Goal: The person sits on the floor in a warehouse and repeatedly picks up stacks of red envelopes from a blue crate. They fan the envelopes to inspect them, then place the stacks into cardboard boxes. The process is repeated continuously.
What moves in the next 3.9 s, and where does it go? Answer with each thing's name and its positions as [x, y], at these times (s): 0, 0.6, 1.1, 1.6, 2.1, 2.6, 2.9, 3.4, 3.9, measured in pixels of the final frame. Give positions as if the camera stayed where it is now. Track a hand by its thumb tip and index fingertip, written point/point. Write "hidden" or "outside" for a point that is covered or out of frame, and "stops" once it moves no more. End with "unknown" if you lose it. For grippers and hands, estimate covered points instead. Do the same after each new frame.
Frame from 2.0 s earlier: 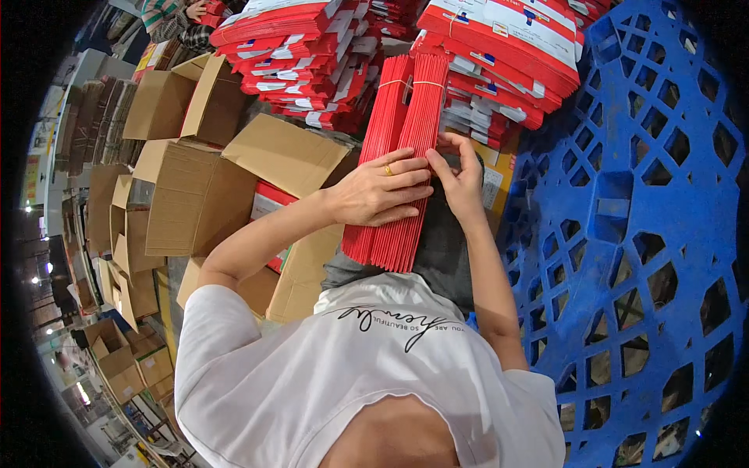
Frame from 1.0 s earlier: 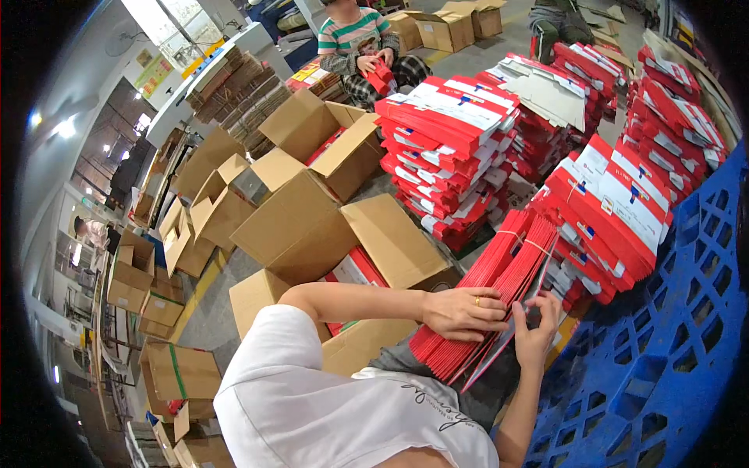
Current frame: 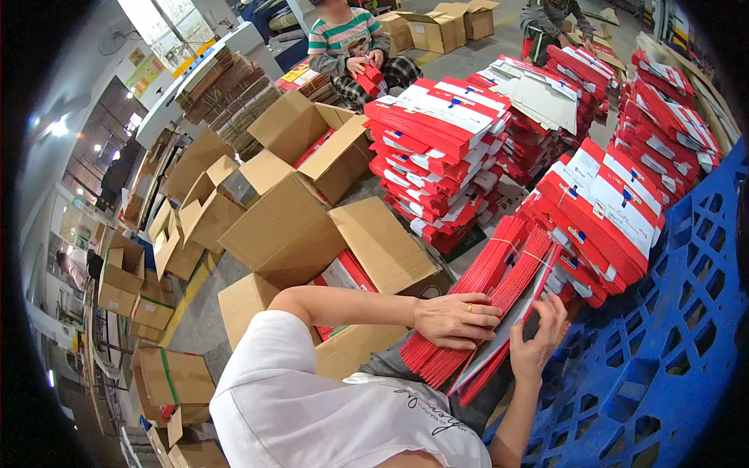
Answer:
banded bundle of red and white flat cartons: [497, 310] [499, 309] [502, 313] [504, 315] [503, 316] [512, 323] stops
right hand: [521, 319]/[529, 316] [512, 316]/[528, 323] [522, 326]/[518, 302] [518, 317]/[527, 314] [522, 321]/[535, 317] [526, 326]/[526, 305] [514, 317]/[528, 311] [523, 323]/[525, 300] [511, 311]/[528, 304]

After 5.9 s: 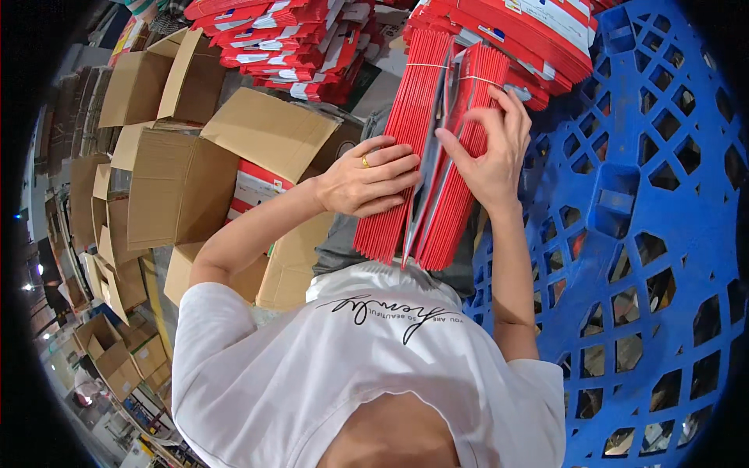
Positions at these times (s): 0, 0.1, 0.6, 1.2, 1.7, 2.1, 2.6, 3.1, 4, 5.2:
banded bundle of red and white flat cartons: [406, 143] [407, 142] [411, 144] [414, 146] [411, 146] [414, 146] [418, 147] [416, 148] [417, 149] [422, 148]
right hand: [443, 132]/[470, 119] [458, 132]/[463, 106] [447, 139]/[456, 123] [454, 141]/[446, 123] [448, 144]/[441, 124] [458, 146]/[464, 130] [445, 142]/[464, 127] [437, 143]/[450, 126] [449, 143]/[449, 124] [432, 139]/[450, 126]

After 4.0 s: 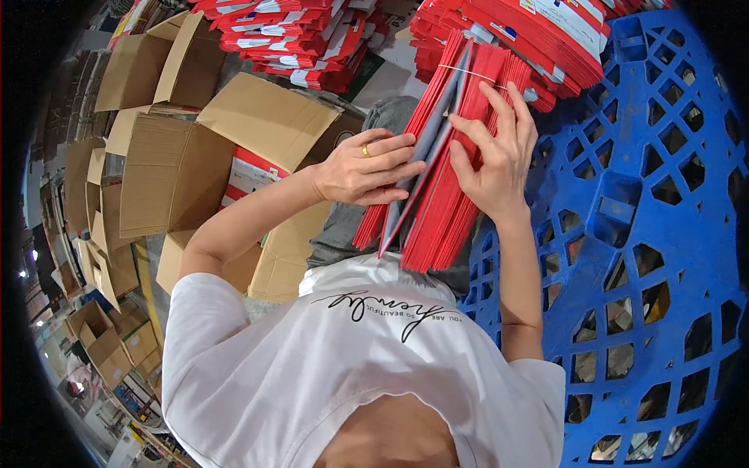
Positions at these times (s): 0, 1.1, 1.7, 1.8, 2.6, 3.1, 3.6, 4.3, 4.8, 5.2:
banded bundle of red and white flat cartons: [421, 145] [426, 145] [422, 146] [423, 146] [403, 146] [377, 138] [290, 191] [320, 214] [329, 202] [139, 91]
banded bundle of red and white flat cartons: [473, 160] [474, 160] [472, 160] [472, 160] [457, 161] [441, 160] [471, 71] [304, 133] [322, 133] [218, 24]
left hand: [401, 191]/[421, 166] [408, 197]/[424, 165] [406, 195]/[420, 162] [406, 195]/[421, 163] [432, 197]/[393, 115] [400, 162]/[382, 119] [278, 182]/[273, 145] [236, 190]/[267, 169] [278, 180]/[279, 160] [145, 221]/[114, 213]
right hand: [455, 141]/[455, 122] [437, 136]/[457, 124] [449, 140]/[448, 118] [449, 140]/[451, 120] [503, 162]/[470, 127] [444, 158]/[410, 151] [598, 92]/[598, 49] [377, 100]/[379, 93] [386, 102]/[395, 83] outside

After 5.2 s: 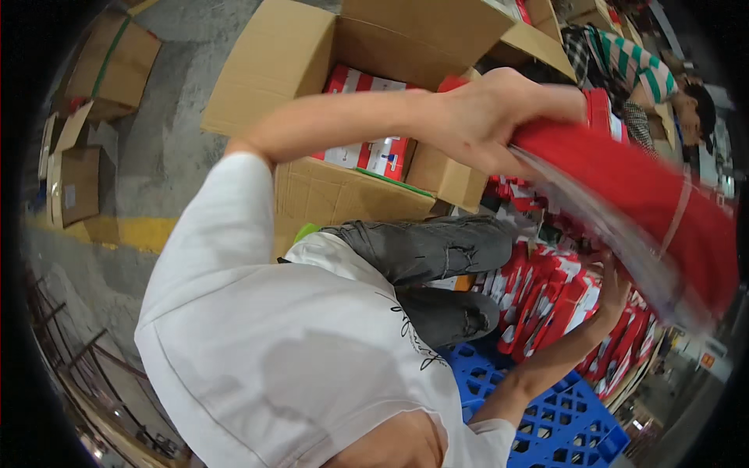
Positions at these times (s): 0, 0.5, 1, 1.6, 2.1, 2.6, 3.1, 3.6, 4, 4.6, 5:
banded bundle of red and white flat cartons: [609, 193] [420, 86] [374, 112] [357, 125] [395, 145] stops
banded bundle of red and white flat cartons: [603, 228] [422, 115] [371, 133] hidden hidden hidden hidden hidden hidden hidden hidden
banded bundle of red and white flat cartons: [568, 310] [568, 310] [568, 310] [568, 310] [568, 310] [565, 316] [576, 324] [566, 190] [487, 175] [517, 237] [503, 264]
banded bundle of red and white flat cartons: hidden hidden hidden hidden hidden [543, 308] [543, 308] [560, 288] [558, 287] [589, 384] [515, 298]
left hand: [529, 172]/[558, 138] [381, 140]/[386, 133] [362, 160]/[384, 149] [348, 171]/[364, 162] [445, 148]/[443, 147] [563, 305]/[549, 293] [580, 320]/[578, 308] [596, 188]/[591, 158] [502, 163]/[504, 128] [558, 223]/[570, 208] [513, 282]/[526, 270]
right hand: [598, 248]/[609, 234] [504, 60]/[504, 48] [398, 74]/[393, 61] [509, 134]/[510, 119] [544, 351]/[546, 347] [543, 343]/[531, 342] [549, 357]/[537, 353] [570, 312]/[587, 310] [570, 318]/[579, 313] [598, 406]/[611, 403] [534, 312]/[531, 305]

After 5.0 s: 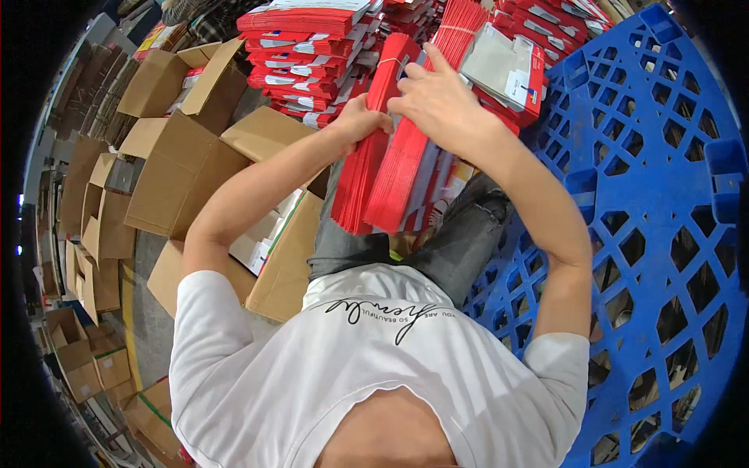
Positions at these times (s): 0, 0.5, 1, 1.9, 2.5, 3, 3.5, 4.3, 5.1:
banded bundle of red and white flat cartons: [370, 135] [371, 137] [394, 140] [403, 136] [396, 134] stops
banded bundle of red and white flat cartons: [421, 123] [408, 148] [429, 154] [421, 156] [417, 155] [421, 155] [421, 156] [423, 157] [429, 158]
left hand: [396, 125]/[393, 106] [394, 130]/[392, 112] [419, 129]/[413, 115] [431, 195]/[448, 174] [415, 189]/[434, 166] [413, 189]/[432, 161] [413, 185]/[433, 158] [406, 179]/[429, 158] [408, 179]/[430, 158]
right hand: [415, 108]/[410, 110] [403, 134]/[396, 135] [434, 139]/[429, 136] [449, 140]/[460, 124] [446, 138]/[453, 132] [457, 137]/[456, 118] [440, 135]/[456, 124] [440, 132]/[455, 121] [457, 138]/[450, 113]

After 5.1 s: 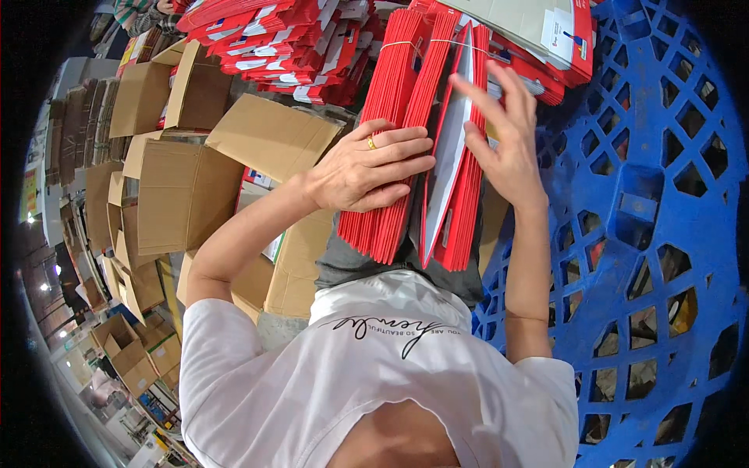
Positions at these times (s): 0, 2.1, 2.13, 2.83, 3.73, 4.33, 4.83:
banded bundle of red and white flat cartons: [382, 131] [394, 133] [394, 133] [394, 135] [397, 133] [409, 136] [414, 137]
banded bundle of red and white flat cartons: [439, 140] [457, 148] [457, 149] [455, 149] [460, 150] [467, 151] [467, 151]
right hand: [470, 124]/[455, 89] [446, 119]/[466, 102] [440, 118]/[464, 101] [464, 126]/[457, 100] [436, 113]/[458, 99] [457, 114]/[460, 95] [451, 119]/[452, 91]

